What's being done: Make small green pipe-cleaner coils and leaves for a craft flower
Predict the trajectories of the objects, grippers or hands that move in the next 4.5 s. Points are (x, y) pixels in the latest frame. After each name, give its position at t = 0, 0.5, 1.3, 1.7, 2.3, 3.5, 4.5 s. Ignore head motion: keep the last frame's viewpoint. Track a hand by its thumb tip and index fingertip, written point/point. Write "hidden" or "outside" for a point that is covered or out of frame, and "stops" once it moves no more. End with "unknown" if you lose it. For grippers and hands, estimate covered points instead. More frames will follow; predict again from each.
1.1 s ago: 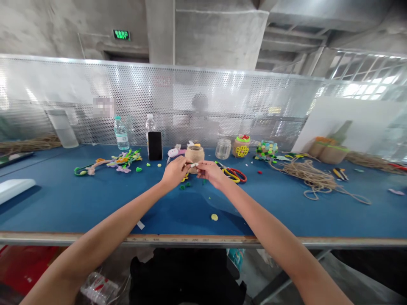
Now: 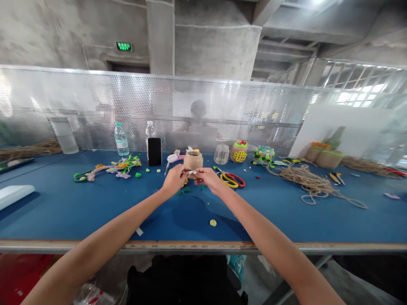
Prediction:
small dark green pipe-cleaner coil: (192, 172) (191, 172) (192, 172) (191, 175) (191, 173) (197, 182) (193, 177)
left hand: (190, 173)/(189, 170) (190, 172)/(188, 169) (191, 173)/(190, 169) (192, 178)/(190, 174) (190, 172)/(189, 170) (193, 183)/(193, 179) (194, 178)/(194, 176)
right hand: (191, 172)/(189, 173) (191, 171)/(189, 173) (192, 170)/(191, 171) (191, 173)/(190, 173) (191, 170)/(190, 171) (199, 181)/(199, 179) (193, 173)/(193, 175)

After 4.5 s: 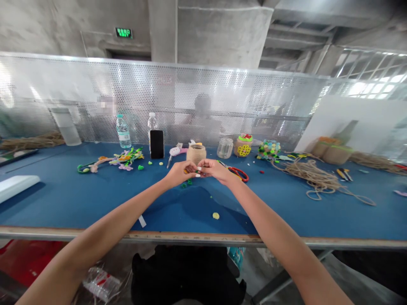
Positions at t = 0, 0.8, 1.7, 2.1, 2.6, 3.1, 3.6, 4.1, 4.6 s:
small dark green pipe-cleaner coil: (196, 170) (195, 167) (195, 166) (195, 169) (194, 169) (195, 164) (195, 166) (195, 162) (196, 165)
left hand: (198, 172)/(197, 170) (196, 170)/(196, 166) (194, 168)/(193, 164) (192, 170)/(192, 167) (194, 168)/(193, 165) (192, 165)/(191, 162) (193, 168)/(192, 165) (194, 163)/(192, 160) (193, 167)/(192, 165)

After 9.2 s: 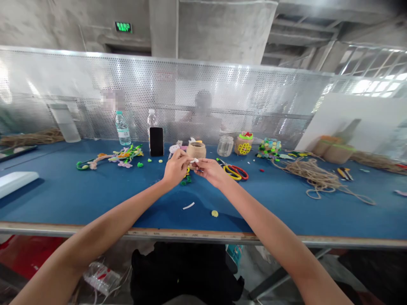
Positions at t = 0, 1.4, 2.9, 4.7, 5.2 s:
yellow pipe-cleaner flower: (188, 171) (184, 172) (179, 162) (176, 164) (176, 164)
small pale yellow disc: (214, 213) (214, 213) (207, 187) (207, 173) (207, 173)
pink pipe-cleaner flower with twisted green stem: (128, 154) (128, 154) (128, 154) (132, 148) (124, 133)
left hand: (191, 159)/(192, 159) (187, 170)/(187, 165) (181, 160)/(180, 155) (136, 157)/(131, 154) (128, 144)/(123, 142)
right hand: (194, 159)/(192, 162) (207, 194)/(207, 191) (204, 185)/(205, 187) (205, 168)/(207, 167) (205, 168)/(206, 166)

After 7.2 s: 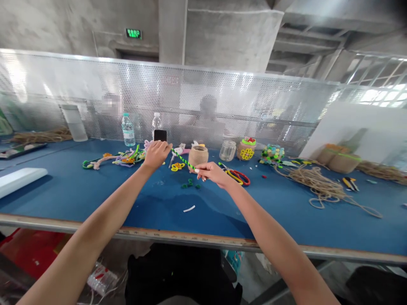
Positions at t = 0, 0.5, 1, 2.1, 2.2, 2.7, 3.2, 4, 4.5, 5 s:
pink pipe-cleaner flower with twisted green stem: (180, 158) (157, 169) (155, 171) (163, 161) (163, 161) (162, 163) (159, 164) (147, 181) stops
left hand: (171, 150)/(171, 145) (191, 167)/(192, 160) (189, 165)/(188, 161) (191, 169)/(193, 166) (191, 169)/(193, 165) (189, 169)/(192, 166) (190, 170)/(190, 166) (196, 169)/(193, 166) stops
right hand: (195, 171)/(192, 173) (198, 165)/(195, 166) (202, 165)/(197, 164) (196, 174)/(199, 172) (196, 174)/(198, 170) (201, 171)/(195, 168) (195, 170)/(199, 173) (197, 168)/(198, 168) (196, 165)/(199, 167) (200, 161)/(200, 162)

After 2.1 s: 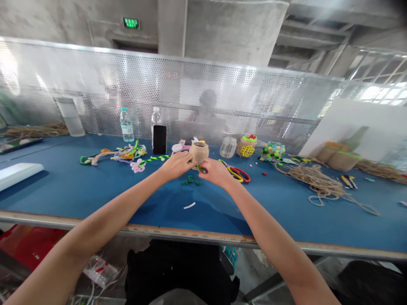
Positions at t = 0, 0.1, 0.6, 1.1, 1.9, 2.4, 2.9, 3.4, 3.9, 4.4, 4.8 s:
pink pipe-cleaner flower with twisted green stem: (162, 158) (162, 158) (162, 159) (159, 161) (147, 178) (148, 177) (149, 177) (147, 178) (179, 177) (163, 184) (160, 170)
right hand: (196, 171)/(199, 169) (196, 170)/(198, 167) (201, 168)/(195, 164) (196, 166)/(199, 169) (198, 164)/(198, 164) (196, 161)/(199, 164) (200, 158)/(201, 158) (202, 160)/(199, 162) (202, 163)/(197, 163) (202, 160)/(197, 162) (202, 154)/(201, 161)

